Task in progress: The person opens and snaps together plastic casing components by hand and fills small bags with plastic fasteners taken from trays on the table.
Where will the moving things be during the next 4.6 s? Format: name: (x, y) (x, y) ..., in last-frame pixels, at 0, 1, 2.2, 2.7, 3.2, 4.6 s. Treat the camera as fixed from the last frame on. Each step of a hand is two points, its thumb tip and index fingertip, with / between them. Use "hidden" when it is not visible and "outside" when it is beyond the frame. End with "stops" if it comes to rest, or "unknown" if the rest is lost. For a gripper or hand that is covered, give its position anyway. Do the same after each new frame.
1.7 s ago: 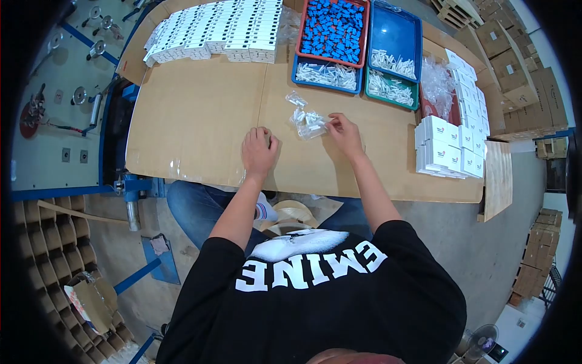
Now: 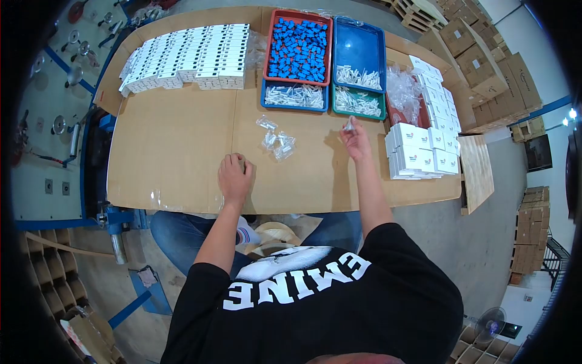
small clear bag of white fasteners: (349, 126) (365, 98) (406, 97) hidden hidden hidden
small clear bag of white fasteners: (282, 152) (282, 152) (282, 152) (282, 152) (281, 152) (362, 112)
right hand: (353, 119)/(352, 121) (368, 95)/(367, 93) (402, 91)/(402, 91) (306, 144)/(302, 136) (287, 159)/(283, 146) (367, 101)/(364, 103)

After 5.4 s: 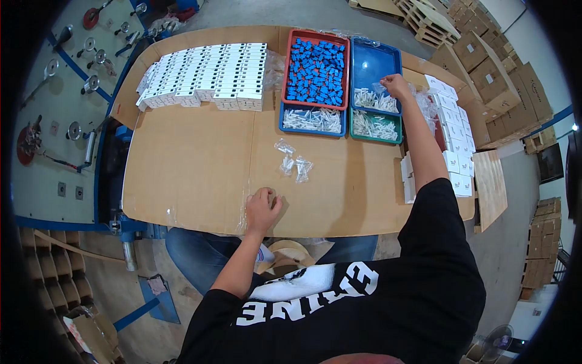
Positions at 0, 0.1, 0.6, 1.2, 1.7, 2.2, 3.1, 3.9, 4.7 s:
small clear bag of white fasteners: (379, 88) (380, 86) (384, 88) (433, 108) (423, 101) hidden hidden hidden hidden
small clear bag of white fasteners: (302, 170) (302, 170) (302, 170) (302, 170) (302, 170) (302, 170) (298, 170) (364, 181) (342, 137)
right hand: (380, 82)/(382, 82) (381, 81)/(383, 78) (389, 82)/(390, 80) (433, 103)/(433, 105) (424, 103)/(426, 103) (439, 98)/(439, 97) (308, 182)/(303, 178) (376, 180)/(372, 172) (338, 132)/(338, 133)

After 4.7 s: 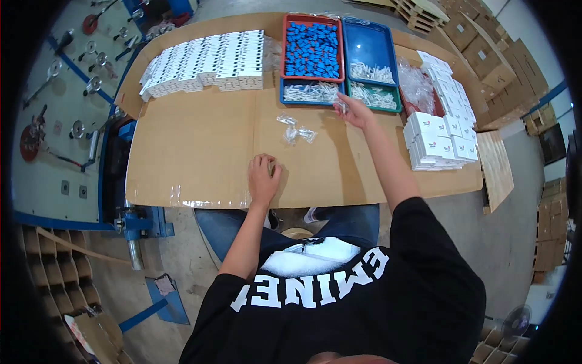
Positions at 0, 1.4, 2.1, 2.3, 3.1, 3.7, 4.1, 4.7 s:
small clear bag of white fasteners: (342, 106) (413, 92) hidden hidden hidden hidden hidden hidden
small clear bag of white fasteners: (307, 135) (307, 135) (318, 136) (325, 141) (367, 146) (391, 152) (379, 123) (385, 108)
left hand: (277, 165)/(272, 161) (277, 164)/(273, 160) (276, 165)/(273, 160) (277, 165)/(273, 161) (274, 163)/(273, 161) (325, 233)/(323, 235) (336, 211)/(334, 221) (312, 152)/(309, 145)
right hand: (337, 99)/(337, 101) (415, 89)/(414, 83) (316, 138)/(318, 134) (330, 139)/(328, 140) (377, 146)/(374, 139) (401, 155)/(398, 149) (388, 122)/(384, 118) (391, 105)/(392, 106)

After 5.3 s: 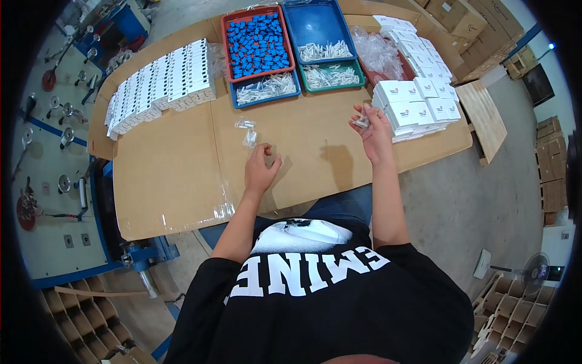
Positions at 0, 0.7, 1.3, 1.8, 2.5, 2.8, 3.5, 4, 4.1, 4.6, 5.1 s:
small clear bag of white fasteners: (362, 122) (330, 103) (268, 86) (264, 78) (331, 73) (373, 62) hidden hidden hidden hidden hidden
small clear bag of white fasteners: (251, 136) (251, 136) (251, 136) (251, 136) (251, 136) (251, 136) (243, 140) (275, 130) (276, 130) (323, 115) (332, 82)
left hand: (280, 157)/(270, 149) (278, 156)/(269, 148) (277, 157)/(268, 148) (275, 157)/(266, 148) (259, 162)/(256, 155) (240, 201)/(237, 194) (245, 189)/(239, 183) (246, 188)/(240, 182) unknown
right hand: (367, 107)/(368, 110) (326, 88)/(325, 92) (268, 85)/(270, 78) (262, 73)/(262, 72) (329, 64)/(329, 67) (375, 52)/(377, 48) (250, 145)/(242, 136) (276, 126)/(267, 124) (278, 125)/(270, 122) (321, 108)/(318, 102) (325, 75)/(329, 77)

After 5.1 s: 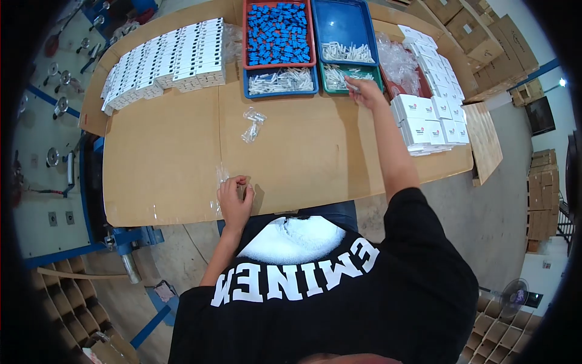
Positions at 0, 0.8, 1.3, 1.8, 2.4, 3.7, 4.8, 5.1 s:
small clear bag of white fasteners: (351, 86) (361, 71) (360, 68) (369, 81) (375, 83) hidden hidden hidden
small clear bag of white fasteners: (255, 116) (255, 116) (255, 116) (255, 116) (255, 116) (262, 110) (338, 131) (351, 75)
left hand: (249, 187)/(244, 180) (249, 187)/(244, 180) (249, 187)/(244, 180) (250, 187)/(245, 180) (249, 187)/(245, 180) (247, 188)/(241, 181) (263, 171)/(259, 164) (262, 170)/(258, 163)
right hand: (346, 78)/(350, 81) (358, 67)/(359, 69) (360, 65)/(363, 66) (367, 74)/(367, 78) (375, 79)/(377, 83) (262, 107)/(260, 103) (340, 115)/(337, 118) (351, 66)/(349, 70)

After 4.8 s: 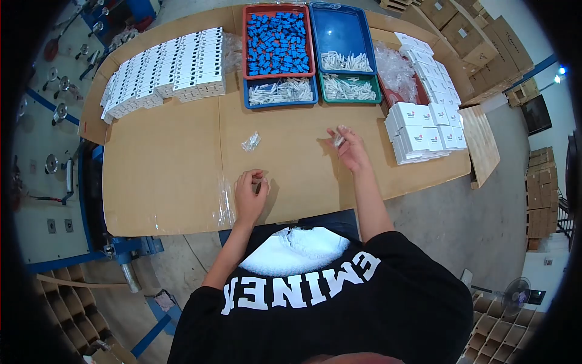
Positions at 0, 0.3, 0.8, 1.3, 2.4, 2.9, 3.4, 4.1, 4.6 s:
small clear bag of white fasteners: (338, 140) (350, 84) (352, 47) (404, 72) hidden hidden hidden hidden hidden
small clear bag of white fasteners: (251, 142) (251, 142) (251, 142) (251, 142) (285, 130) (309, 141) (290, 95) (302, 81) (406, 68)
right hand: (340, 124)/(337, 128) (350, 75)/(348, 80) (355, 45)/(356, 46) (398, 70)/(397, 69) (292, 124)/(285, 123) (317, 133)/(310, 129) (285, 91)/(289, 93) (306, 80)/(306, 82) (405, 66)/(406, 66)

